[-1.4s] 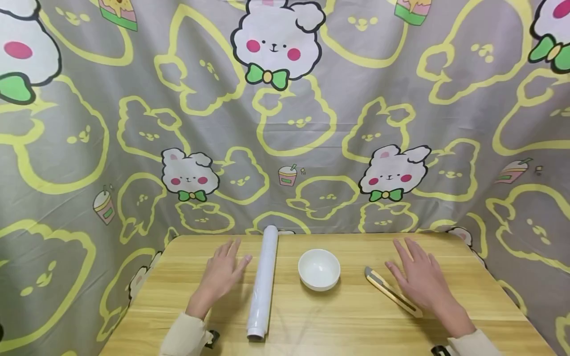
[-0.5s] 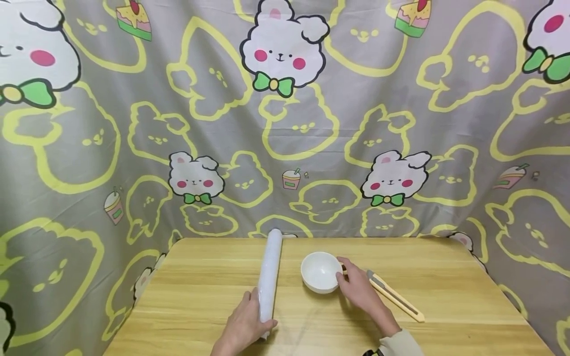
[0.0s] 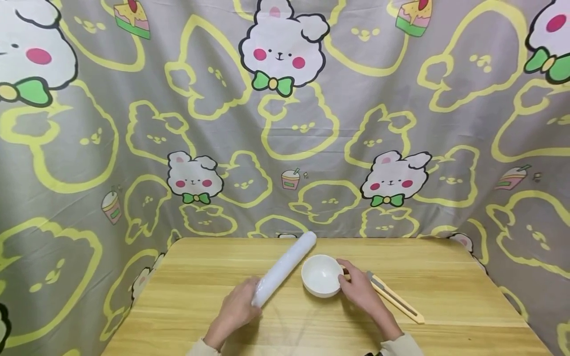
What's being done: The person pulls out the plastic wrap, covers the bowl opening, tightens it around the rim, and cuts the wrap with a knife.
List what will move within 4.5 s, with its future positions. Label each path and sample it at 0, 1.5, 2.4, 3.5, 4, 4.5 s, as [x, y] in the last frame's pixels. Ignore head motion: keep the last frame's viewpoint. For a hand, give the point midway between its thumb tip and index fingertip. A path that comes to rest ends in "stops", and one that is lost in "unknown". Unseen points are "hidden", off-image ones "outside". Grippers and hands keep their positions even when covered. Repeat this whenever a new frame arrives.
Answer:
roll of plastic wrap: [285, 267] [317, 250] [309, 250] stops
white bowl: [322, 276] [310, 278] stops
left hand: [261, 299] [279, 249] [289, 247] stops
right hand: [339, 271] [328, 268] [334, 249] [336, 245] [336, 240] [336, 237]

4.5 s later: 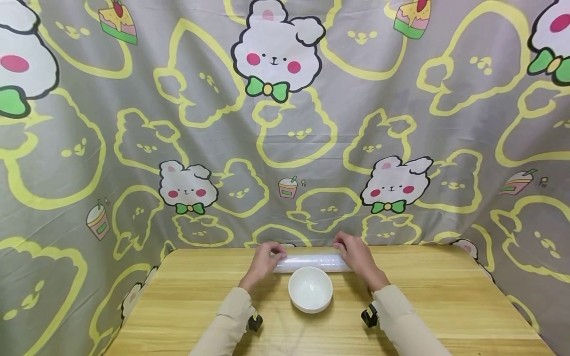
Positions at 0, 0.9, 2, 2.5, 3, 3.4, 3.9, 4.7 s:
left hand: [285, 257] [282, 255] [276, 236] [275, 226] [273, 216] [273, 207] [272, 198] [270, 199]
right hand: [336, 246] [336, 243] [336, 231] [337, 220] [337, 208] [339, 201] [341, 192] [344, 193]

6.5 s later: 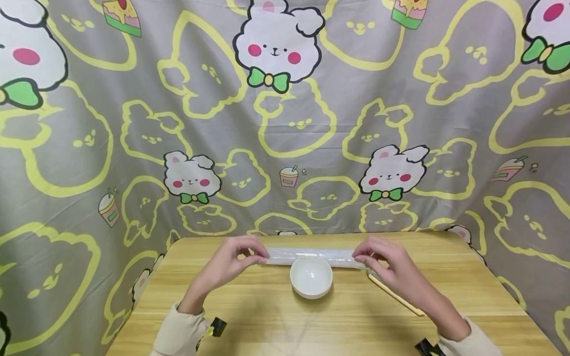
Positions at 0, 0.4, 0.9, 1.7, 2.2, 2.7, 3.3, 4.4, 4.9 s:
left hand: [267, 262] [263, 290] [264, 316] [269, 334] [268, 325] [272, 325] [276, 311] [288, 280] [287, 274]
right hand: [358, 261] [357, 297] [358, 327] [353, 346] [350, 338] [352, 330] [350, 307] [330, 286] [329, 284]

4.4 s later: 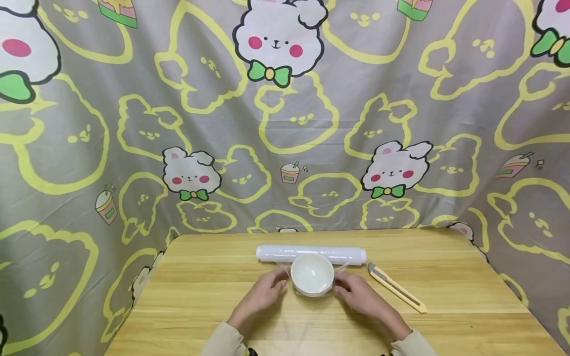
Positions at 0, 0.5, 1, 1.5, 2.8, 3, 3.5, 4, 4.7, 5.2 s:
roll of plastic wrap: [312, 251] [312, 251] [312, 251] [312, 251] [312, 251] [312, 251] [312, 251] [311, 252] [323, 262] [331, 274]
left hand: [289, 278] [288, 272] [293, 273] [294, 272] [298, 283] [297, 285] [298, 293] [300, 289] [284, 275] [284, 271]
right hand: [331, 284] [331, 282] [333, 279] [332, 279] [337, 276] [344, 274] [331, 244] [327, 247] [336, 263] [339, 275]

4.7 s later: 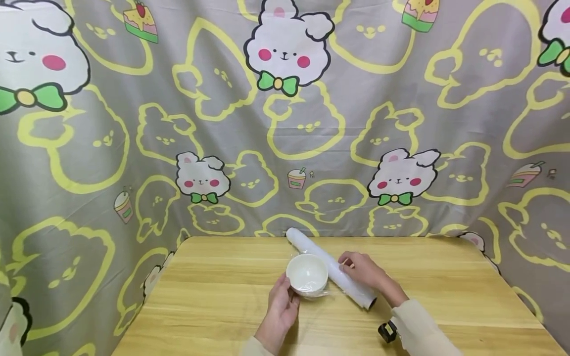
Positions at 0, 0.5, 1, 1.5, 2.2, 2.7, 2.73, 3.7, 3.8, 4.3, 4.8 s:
roll of plastic wrap: [328, 266] [335, 279] [338, 282] [338, 280] [337, 280] [337, 280] [337, 279] [343, 276] [344, 275] [348, 274] [349, 275]
left hand: [289, 278] [289, 273] [293, 263] [293, 258] [296, 273] stops
right hand: [341, 268] [343, 279] [343, 285] [342, 277] [340, 274] [339, 275] [339, 274] [342, 269] [342, 266] [348, 260] [351, 260]

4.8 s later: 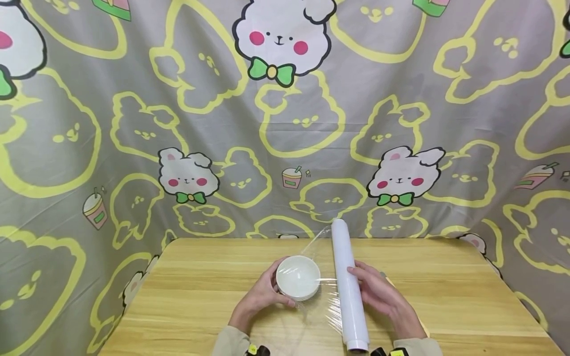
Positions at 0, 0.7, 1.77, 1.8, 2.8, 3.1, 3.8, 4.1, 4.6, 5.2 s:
yellow utility knife: hidden hidden hidden hidden [401, 303] [401, 301] [399, 276] [388, 270] [393, 253] [393, 254]
right hand: [349, 266] [352, 273] [353, 277] [353, 277] [394, 294] [393, 293] [398, 266] [390, 267] [400, 254] [400, 248]

